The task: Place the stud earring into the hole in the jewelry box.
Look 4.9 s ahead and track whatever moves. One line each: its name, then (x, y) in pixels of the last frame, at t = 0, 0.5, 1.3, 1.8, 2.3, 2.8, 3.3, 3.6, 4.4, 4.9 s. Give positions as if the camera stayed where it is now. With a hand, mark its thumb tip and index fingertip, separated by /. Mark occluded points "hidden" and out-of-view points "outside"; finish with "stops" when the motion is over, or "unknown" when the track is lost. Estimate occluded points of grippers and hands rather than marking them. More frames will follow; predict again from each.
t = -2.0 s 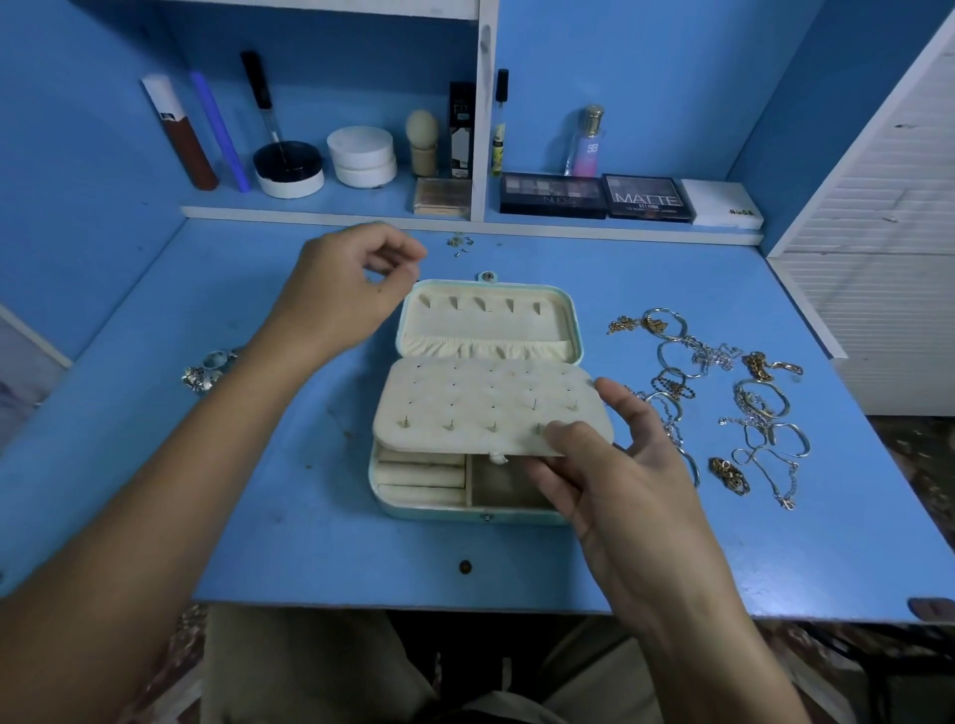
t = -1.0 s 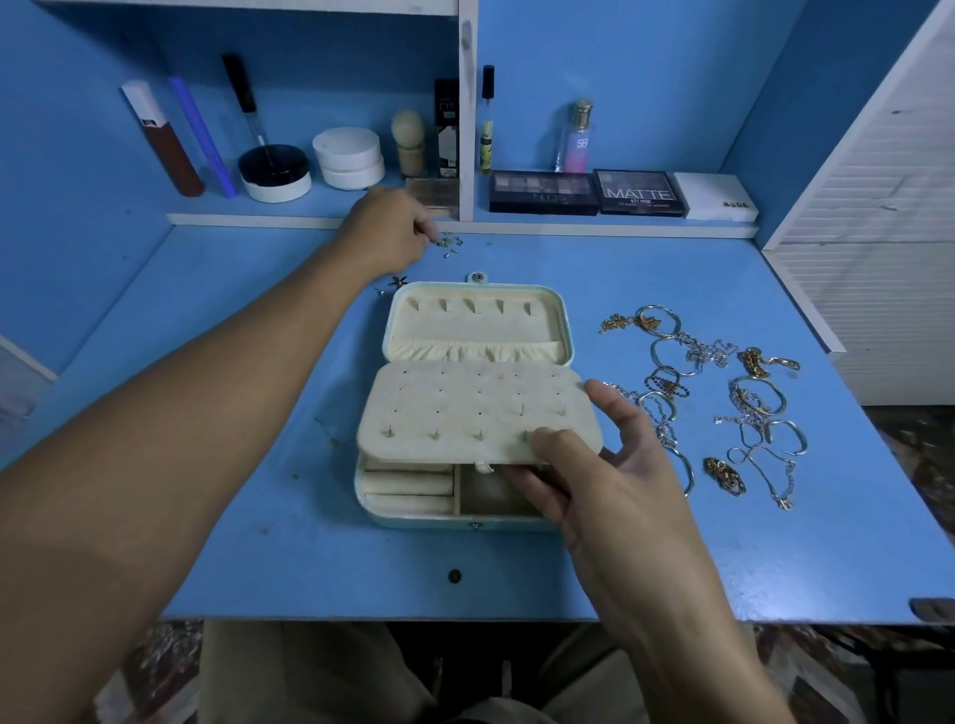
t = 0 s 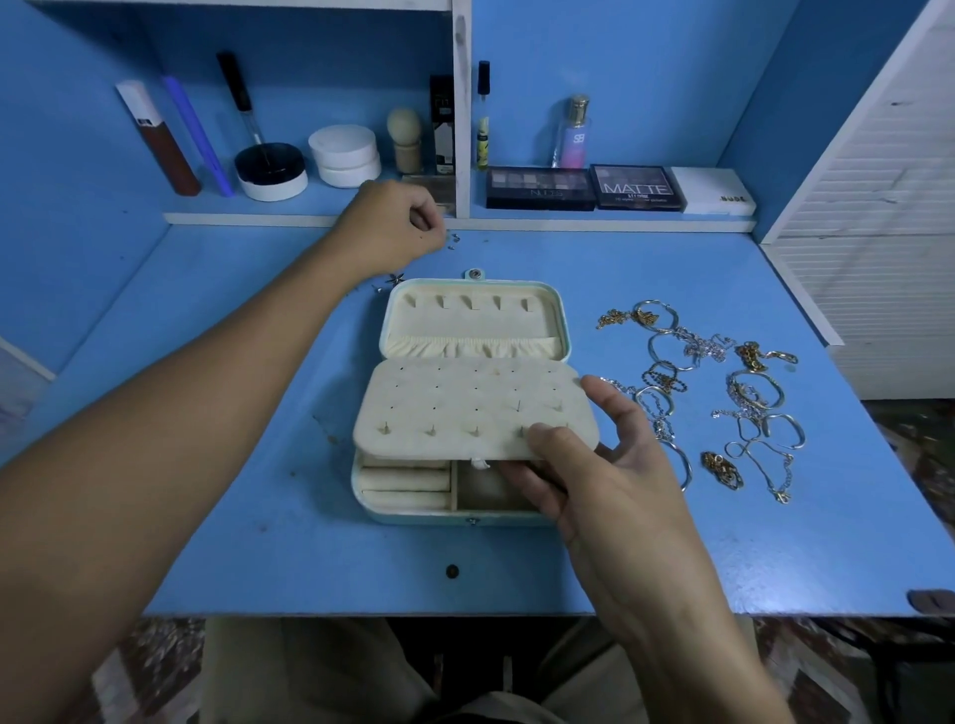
cream perforated earring panel of the jewelry box: (476, 409) (477, 408) (478, 409) (478, 409) (478, 411) (477, 407) (471, 337) (473, 307) (473, 308) (474, 321)
tiny earring back: (443, 236) (516, 331) (529, 404) (528, 400) (526, 408) (522, 403) hidden hidden hidden hidden
left hand: (440, 232)/(437, 233) (509, 335)/(518, 328) (531, 407)/(537, 403) (530, 397)/(535, 398) (530, 405)/(530, 411) (529, 403)/(530, 401) (366, 243)/(387, 273) (339, 251)/(366, 262) (389, 278)/(401, 256) (390, 297)/(403, 283)
right hand: (532, 426)/(567, 372) (531, 424)/(565, 372) (533, 423)/(568, 368) (532, 422)/(569, 369) (533, 425)/(566, 372) (534, 414)/(572, 367) (590, 299)/(572, 325) (584, 265)/(568, 297) (539, 252)/(532, 254) (534, 271)/(530, 275)

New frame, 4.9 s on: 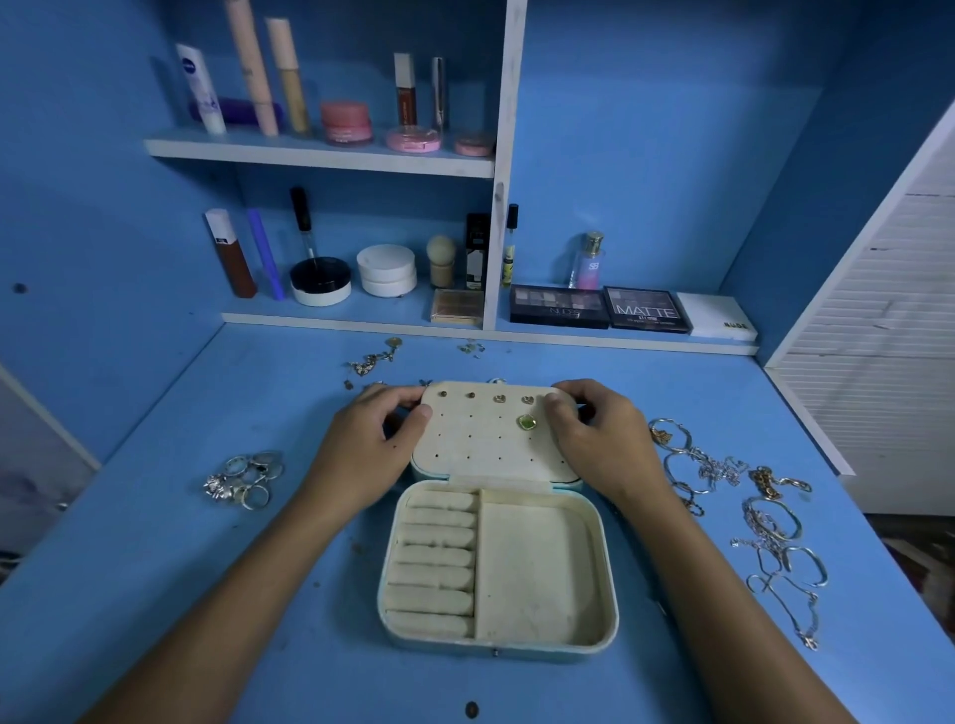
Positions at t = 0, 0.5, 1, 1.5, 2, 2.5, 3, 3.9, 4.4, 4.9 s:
green gem stud earring: (394, 342) hidden hidden hidden hidden (483, 398) (492, 417) (499, 419) stops
left hand: (421, 406)/(433, 393) (396, 332)/(398, 328) (397, 333)/(398, 340) (378, 307)/(389, 314) (453, 329)/(454, 323) (483, 410)/(492, 387) (497, 427)/(501, 405) (449, 373)/(456, 367) (433, 373)/(446, 377) (433, 374)/(446, 372)
right hand: (556, 389)/(550, 390) (556, 390)/(551, 392) (555, 389)/(553, 389) (555, 388)/(553, 387) (555, 388)/(553, 387) (557, 390)/(553, 388) (556, 390)/(554, 388) (557, 387)/(556, 383) (557, 391)/(562, 373) (512, 432)/(501, 396)

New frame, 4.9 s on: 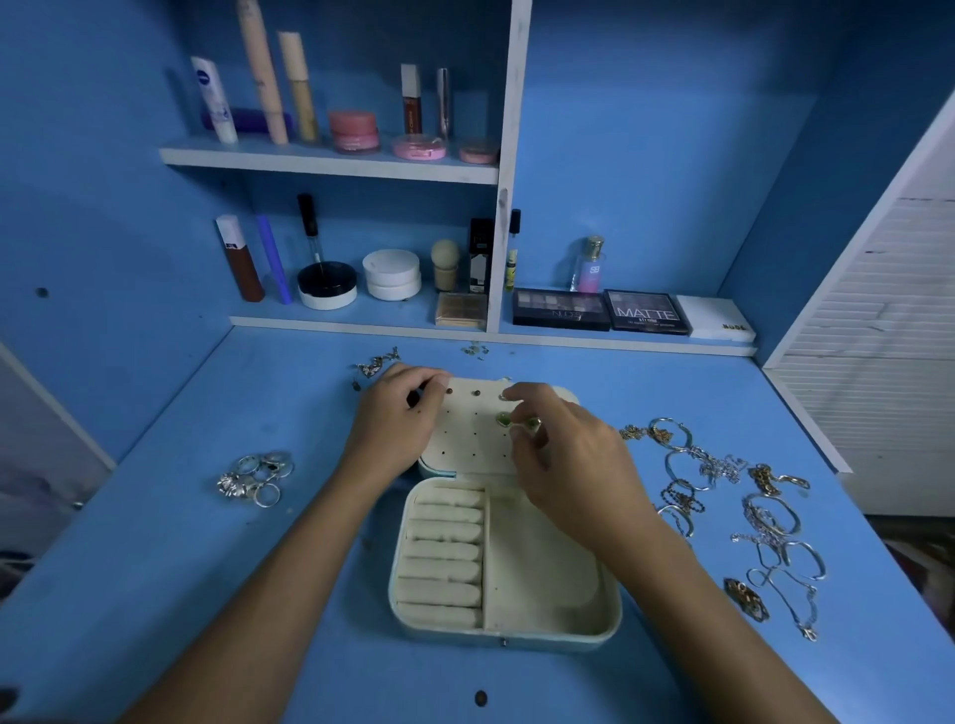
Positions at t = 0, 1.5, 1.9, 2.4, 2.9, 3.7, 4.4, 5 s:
cream perforated earring panel of the jewelry box: (501, 427) (515, 475) (511, 513) (509, 519) stops
green gem stud earring: (504, 419) (507, 473) hidden hidden hidden hidden hidden hidden
tiny earring back: hidden hidden hidden hidden hidden (483, 353) (510, 398) (510, 499)
left hand: (439, 375)/(451, 373) (406, 476)/(436, 459) (402, 533)/(430, 527) (376, 524)/(420, 535) (440, 350)/(449, 348) (477, 354)/(477, 356) (504, 398)/(509, 394) (506, 501)/(518, 496)
right hand: (517, 431)/(507, 396) (587, 472)/(611, 450) (550, 516)/(581, 478) (532, 543)/(582, 477) (534, 548)/(604, 466) (538, 551)/(586, 477) stops

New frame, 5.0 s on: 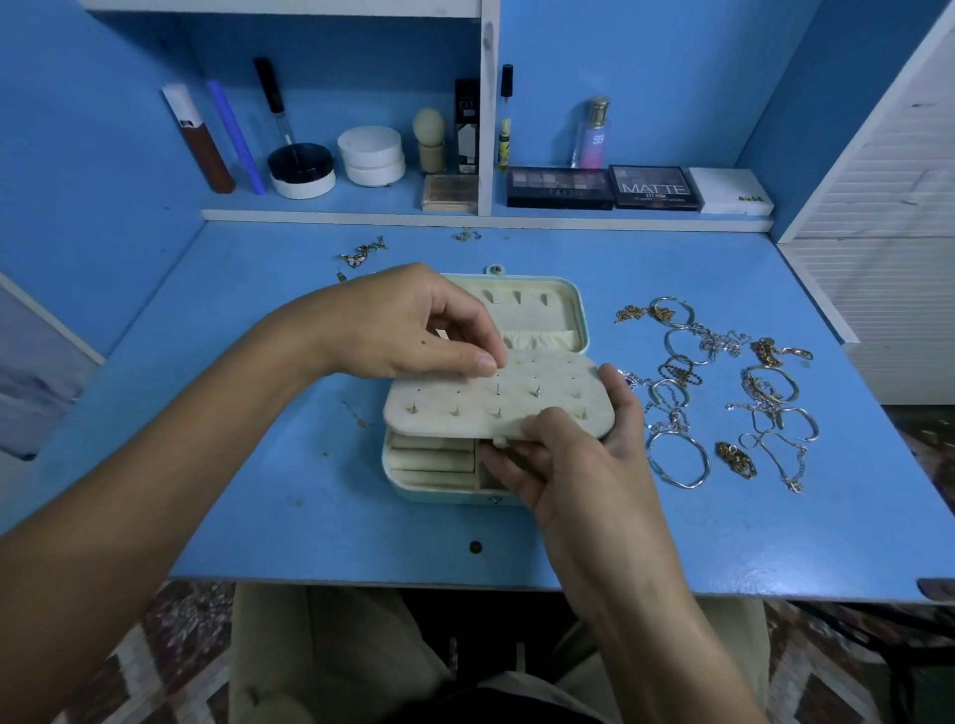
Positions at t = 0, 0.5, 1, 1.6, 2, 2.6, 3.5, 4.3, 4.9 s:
cream perforated earring panel of the jewelry box: (498, 394) (499, 394) (499, 394) (498, 395) (498, 394) (499, 393) (499, 370) (496, 290) (497, 308)
tiny earring back: (500, 369) (500, 387) (502, 393) (499, 390) (496, 391) (496, 390) hidden hidden hidden
left hand: (496, 370)/(508, 365) (502, 386)/(511, 385) (504, 392)/(513, 391) (506, 388)/(509, 393) (498, 382)/(504, 388) (496, 381)/(499, 384) (401, 386)/(396, 374) (419, 228)/(426, 230) (422, 270)/(430, 267)
right hand: (526, 415)/(578, 345) (526, 415)/(578, 345) (526, 416)/(578, 346) (526, 414)/(584, 345) (525, 415)/(582, 344) (527, 413)/(582, 345) (542, 359)/(599, 322) (578, 220)/(570, 207) (538, 258)/(538, 264)

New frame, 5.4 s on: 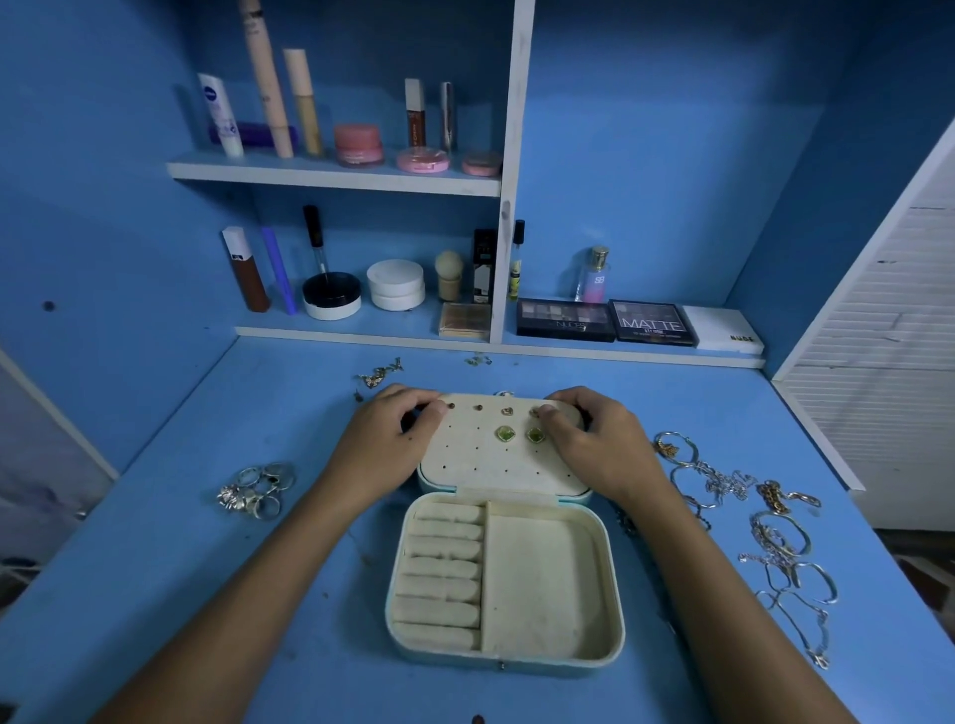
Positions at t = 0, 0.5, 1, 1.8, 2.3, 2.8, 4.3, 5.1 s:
small silver stud earring: hidden hidden hidden (423, 360) (453, 411) (469, 430) (478, 425) (474, 423)
left hand: (436, 400)/(446, 397) (384, 361)/(391, 359) (386, 367)/(390, 370) (436, 366)/(435, 357) (458, 422)/(467, 400) (480, 444)/(474, 420) (493, 430)/(479, 421) (485, 459)/(466, 417)
right hand: (547, 402)/(544, 406) (546, 403)/(545, 404) (546, 402)/(545, 403) (546, 403)/(545, 402) (545, 402)/(546, 401) (548, 400)/(548, 399) (552, 394)/(552, 388) (562, 398)/(558, 381)

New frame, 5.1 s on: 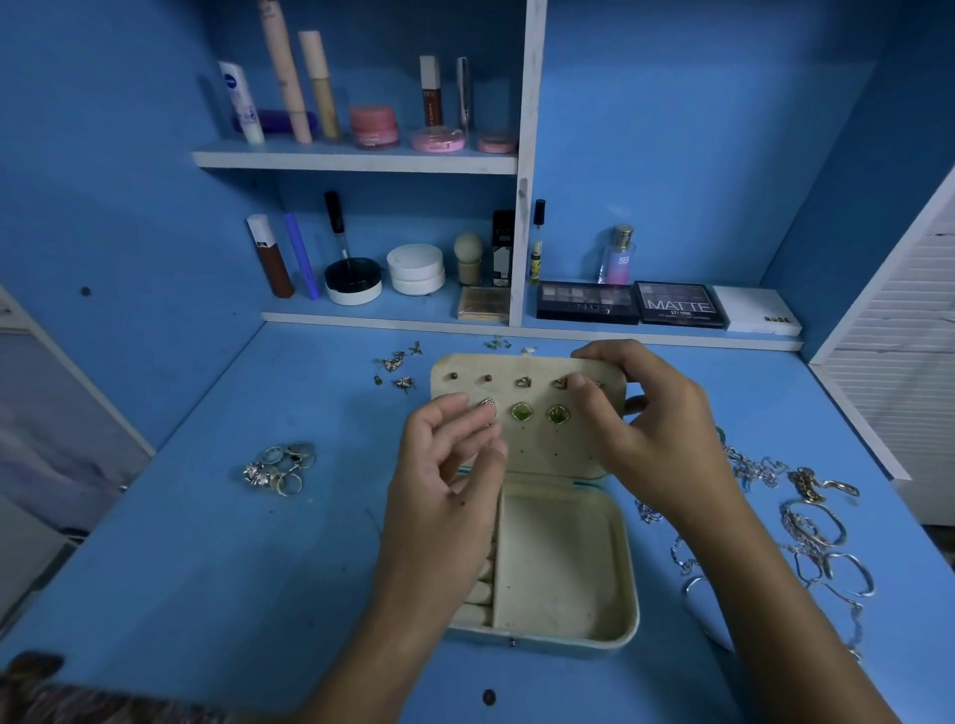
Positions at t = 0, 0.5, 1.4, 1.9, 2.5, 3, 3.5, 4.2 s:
cream perforated earring panel of the jewelry box: (522, 415) (515, 453) (516, 513) (515, 524) stops
left hand: (497, 440)/(478, 398) (488, 485)/(426, 416) (470, 536)/(419, 469) (465, 550)/(426, 479) (471, 554)/(426, 480) (479, 546)/(427, 486) (475, 548)/(424, 483) (464, 548)/(432, 486)
right hand: (578, 379)/(574, 362) (614, 435)/(586, 425) (584, 390)/(567, 417) (542, 342)/(535, 353) (507, 339)/(509, 343) (507, 337)/(504, 342) (501, 334)/(487, 336) (485, 332)/(479, 334)

